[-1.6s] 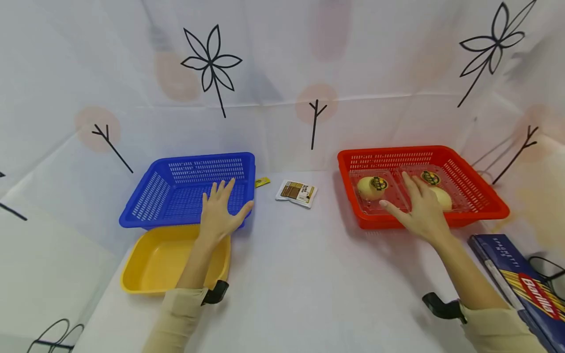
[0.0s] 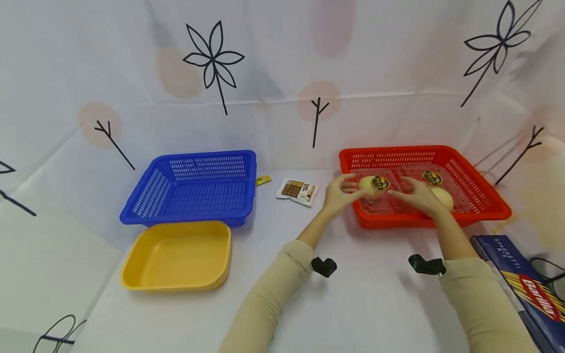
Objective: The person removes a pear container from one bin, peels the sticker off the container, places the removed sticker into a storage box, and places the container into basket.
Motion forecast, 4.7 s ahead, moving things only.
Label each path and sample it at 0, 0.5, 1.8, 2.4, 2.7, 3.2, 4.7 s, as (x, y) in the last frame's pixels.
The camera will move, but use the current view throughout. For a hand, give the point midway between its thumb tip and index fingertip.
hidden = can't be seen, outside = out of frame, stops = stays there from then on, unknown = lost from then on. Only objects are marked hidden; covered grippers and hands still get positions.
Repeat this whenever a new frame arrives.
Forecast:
clear plastic pear container: (379, 190) (379, 190) (380, 186) (383, 182) (385, 177) (390, 174) (345, 200)
round black and yellow sticker: (380, 182) (380, 183) (380, 179) (381, 170) (385, 165) (389, 161) (347, 186)
left hand: (370, 183) (387, 181) (394, 185) (391, 182) (389, 181) (386, 177) (332, 206)
right hand: (404, 184) (406, 187) (409, 187) (416, 179) (418, 174) (423, 173) (378, 213)

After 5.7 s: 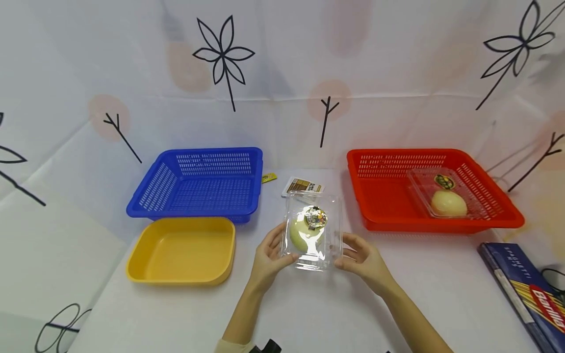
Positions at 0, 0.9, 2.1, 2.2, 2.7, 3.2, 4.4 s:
clear plastic pear container: (313, 230) (307, 248) stops
round black and yellow sticker: (315, 218) (309, 234) stops
left hand: (299, 240) (295, 257) (294, 247) (295, 243) (301, 231) (303, 230) (313, 229)
right hand: (346, 250) (338, 263) (338, 263) (338, 263) (337, 260) (338, 240) (332, 234)

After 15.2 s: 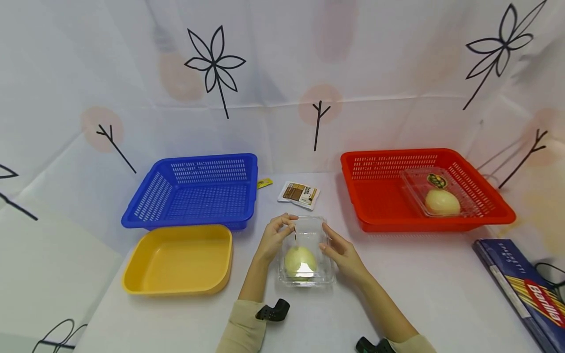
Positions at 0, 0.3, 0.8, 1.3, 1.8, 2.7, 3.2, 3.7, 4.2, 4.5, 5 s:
round black and yellow sticker: (295, 234) (293, 226) (293, 235) (257, 241) (187, 255) (166, 256) stops
left hand: (302, 228) (299, 225) (294, 229) (257, 239) (186, 255) (172, 255) (171, 256) (171, 254) (168, 251) (167, 247) (182, 241)

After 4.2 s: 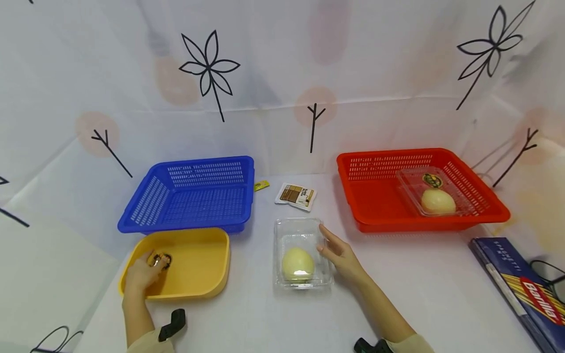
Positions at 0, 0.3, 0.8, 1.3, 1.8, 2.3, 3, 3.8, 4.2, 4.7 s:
clear plastic pear container: (301, 253) (301, 253) (301, 253) (301, 253) (301, 253) (301, 253) (302, 253) (287, 236) (265, 210) (231, 185)
left hand: (165, 255) (164, 251) (179, 245) (231, 243) (282, 244) (290, 249) (286, 260) (271, 246) (247, 222) (214, 200)
right hand: (327, 237) (327, 237) (327, 238) (327, 237) (327, 238) (327, 238) (331, 257) (318, 242) (297, 216) (263, 192)

